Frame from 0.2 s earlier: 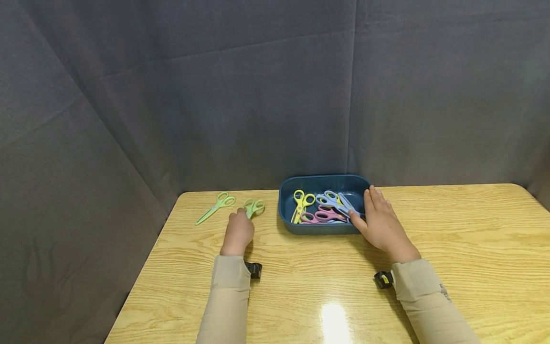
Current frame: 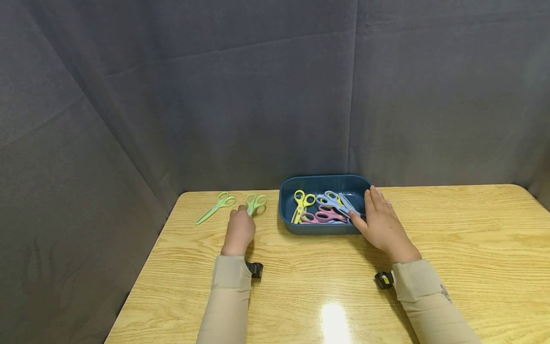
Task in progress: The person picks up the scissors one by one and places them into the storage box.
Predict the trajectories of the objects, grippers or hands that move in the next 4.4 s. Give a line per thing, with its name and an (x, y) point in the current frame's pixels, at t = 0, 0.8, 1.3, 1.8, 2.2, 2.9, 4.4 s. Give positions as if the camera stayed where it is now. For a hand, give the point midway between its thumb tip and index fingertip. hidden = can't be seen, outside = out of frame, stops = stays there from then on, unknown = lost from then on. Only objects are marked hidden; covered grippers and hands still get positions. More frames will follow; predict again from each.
light green scissors: (253, 206) (264, 197) (272, 194) (280, 196) (282, 196) (291, 207) (299, 207)
left hand: (251, 208) (261, 201) (269, 199) (275, 199) (278, 200) (284, 205) (289, 210)

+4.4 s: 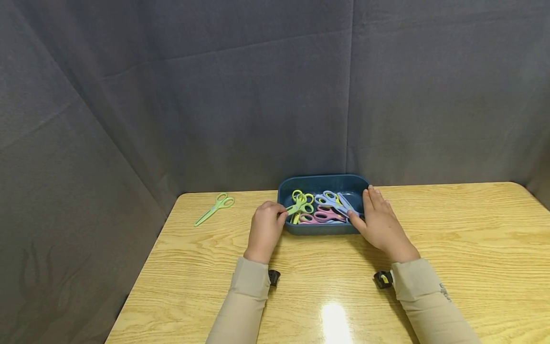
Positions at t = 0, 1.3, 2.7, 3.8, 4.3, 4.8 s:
left hand: (288, 210) (294, 212) (251, 207) (221, 215) (219, 218) (219, 221)

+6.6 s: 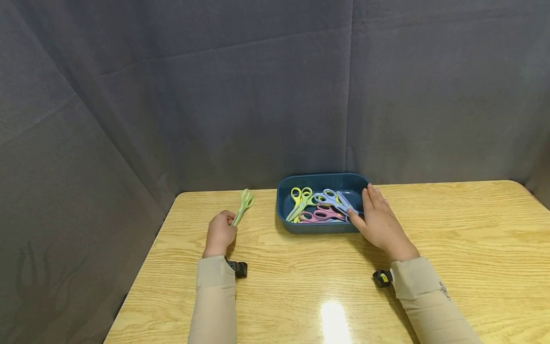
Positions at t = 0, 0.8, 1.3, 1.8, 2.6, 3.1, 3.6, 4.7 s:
light green scissors: (242, 207) (249, 207) (253, 200) (258, 194) (286, 194) (303, 203) (305, 207) (308, 208)
left hand: (238, 220) (245, 218) (247, 212) (251, 205) (271, 201) (284, 205) (289, 208) (296, 209)

